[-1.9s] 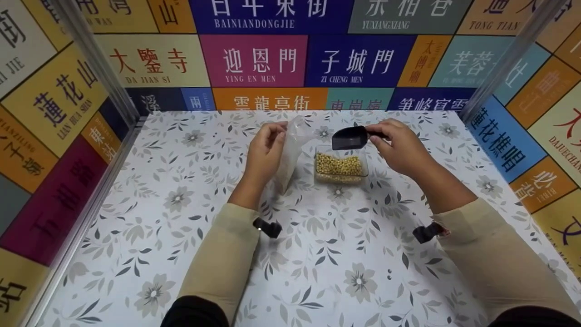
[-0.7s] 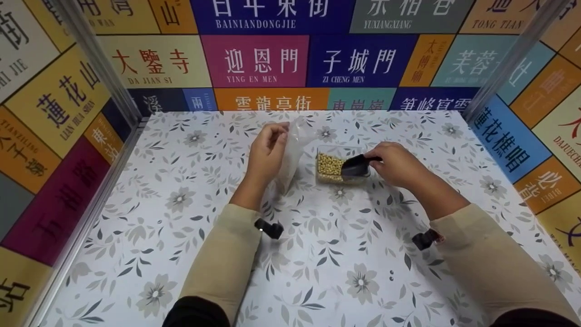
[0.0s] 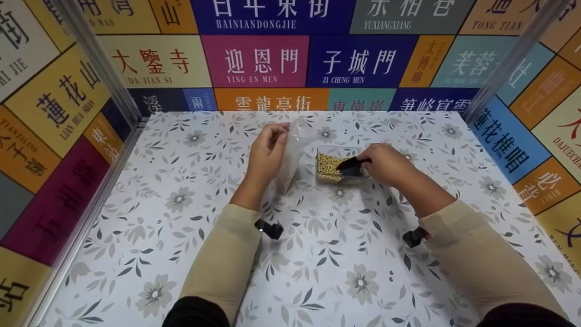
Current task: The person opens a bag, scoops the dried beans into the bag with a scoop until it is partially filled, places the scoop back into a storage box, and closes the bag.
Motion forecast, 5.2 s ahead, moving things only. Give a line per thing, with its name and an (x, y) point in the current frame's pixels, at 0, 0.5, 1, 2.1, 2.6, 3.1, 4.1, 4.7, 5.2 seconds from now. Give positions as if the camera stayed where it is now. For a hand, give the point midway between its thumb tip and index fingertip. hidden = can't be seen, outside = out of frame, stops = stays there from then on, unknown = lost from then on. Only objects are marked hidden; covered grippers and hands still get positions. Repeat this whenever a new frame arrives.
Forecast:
black plastic scoop: (350, 166) (345, 164) (341, 165) (338, 162) (346, 156) (350, 146) (316, 125) (319, 124) (346, 129)
right hand: (365, 158) (359, 159) (353, 159) (356, 156) (368, 151) (373, 142) (337, 116) (341, 115) (368, 122)

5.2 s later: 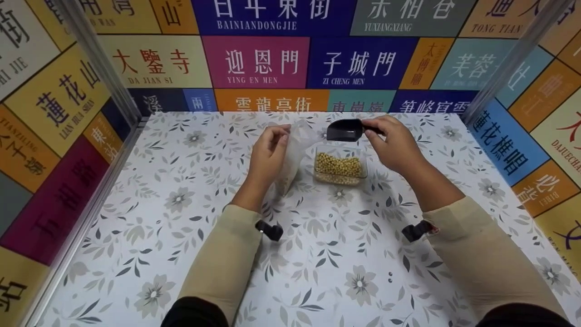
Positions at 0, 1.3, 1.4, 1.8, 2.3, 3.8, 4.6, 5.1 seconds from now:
black plastic scoop: (346, 130) (353, 157) (352, 157) (349, 159) (344, 159) (335, 159) (344, 153) (347, 144)
right hand: (368, 123) (371, 149) (370, 149) (366, 149) (360, 149) (352, 151) (365, 148) (369, 140)

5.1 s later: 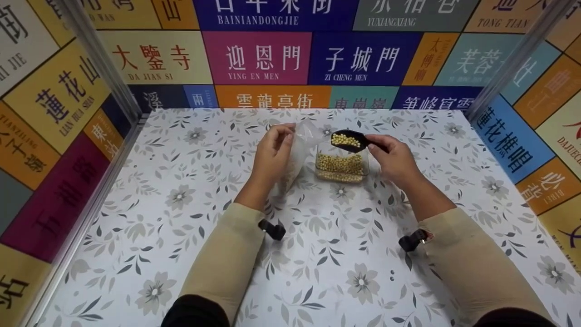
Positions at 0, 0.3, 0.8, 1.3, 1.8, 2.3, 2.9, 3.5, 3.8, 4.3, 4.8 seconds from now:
black plastic scoop: (350, 141) (342, 132) (323, 126) (319, 121) (335, 118) (359, 136) (357, 161) (354, 163) (350, 164) (342, 163) (339, 162)
right hand: (372, 137) (366, 127) (345, 119) (342, 114) (358, 111) (381, 129) (378, 153) (370, 155) (366, 155) (357, 156) (354, 156)

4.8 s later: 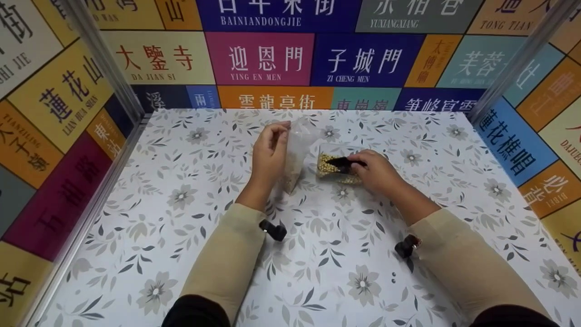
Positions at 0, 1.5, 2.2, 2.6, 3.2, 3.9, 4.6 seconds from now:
black plastic scoop: (340, 163) (348, 155) (349, 134) (333, 122) (323, 116) (351, 123) (357, 154)
right hand: (356, 158) (370, 150) (373, 129) (358, 115) (345, 107) (374, 116) (375, 146)

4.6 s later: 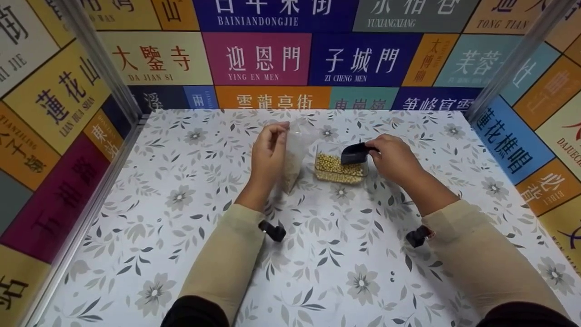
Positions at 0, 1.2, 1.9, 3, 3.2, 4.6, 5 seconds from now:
black plastic scoop: (355, 153) (349, 158) (337, 157) (335, 156) (335, 155) (333, 123) (324, 122)
right hand: (373, 145) (365, 147) (353, 149) (354, 149) (356, 148) (358, 118) (346, 115)

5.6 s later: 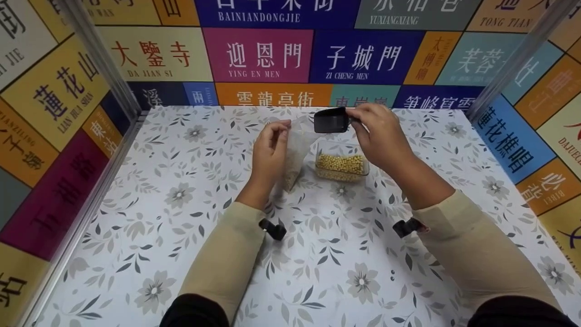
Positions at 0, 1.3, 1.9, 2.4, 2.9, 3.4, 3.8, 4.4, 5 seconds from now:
black plastic scoop: (331, 120) (355, 163) (350, 164) (339, 162) (334, 162) (334, 162) (338, 159) (350, 145) (336, 121)
right hand: (355, 113) (372, 153) (366, 155) (354, 155) (353, 155) (355, 155) (361, 152) (372, 139) (359, 113)

